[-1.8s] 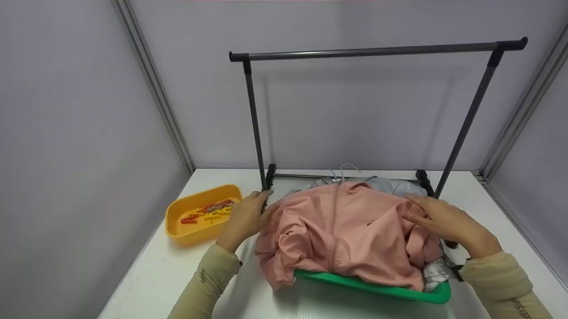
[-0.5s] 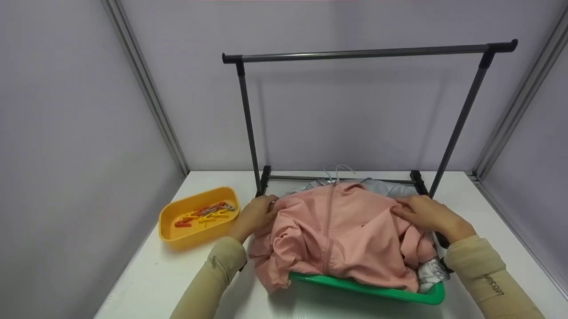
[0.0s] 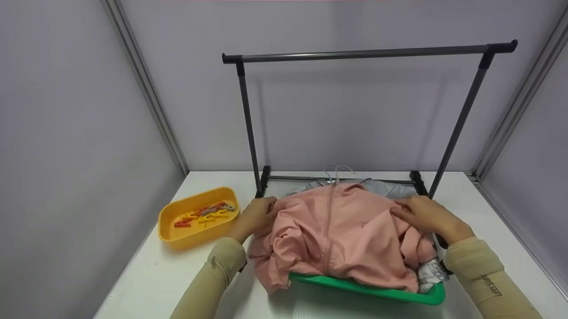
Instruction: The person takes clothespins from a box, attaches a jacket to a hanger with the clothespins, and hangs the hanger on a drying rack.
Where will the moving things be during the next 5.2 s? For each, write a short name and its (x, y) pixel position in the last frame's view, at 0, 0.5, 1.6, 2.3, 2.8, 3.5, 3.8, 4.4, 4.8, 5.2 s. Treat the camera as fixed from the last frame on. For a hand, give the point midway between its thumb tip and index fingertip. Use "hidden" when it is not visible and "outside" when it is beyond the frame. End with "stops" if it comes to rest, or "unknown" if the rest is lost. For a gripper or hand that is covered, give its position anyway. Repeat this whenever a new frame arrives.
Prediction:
left hand: (277, 210) (279, 207) (276, 199) (275, 198) (275, 196) (274, 195) (274, 194) (274, 193) (277, 194) (280, 198)
right hand: (388, 208) (389, 208) (389, 205) (387, 202) (388, 205) (387, 202) (387, 202) (389, 192) stops

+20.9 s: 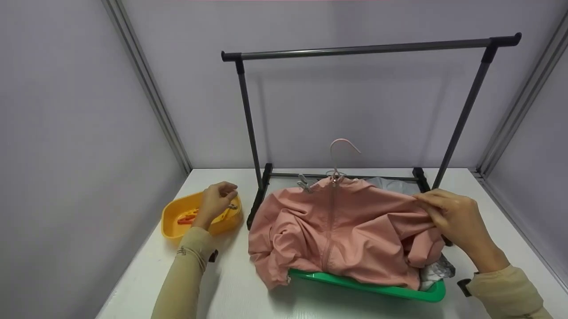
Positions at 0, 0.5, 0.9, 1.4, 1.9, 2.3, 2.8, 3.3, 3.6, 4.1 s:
left hand: (235, 191) (228, 200) (231, 208) (230, 210) (232, 209) (230, 211) (223, 213) (222, 215) (221, 214) (220, 207)

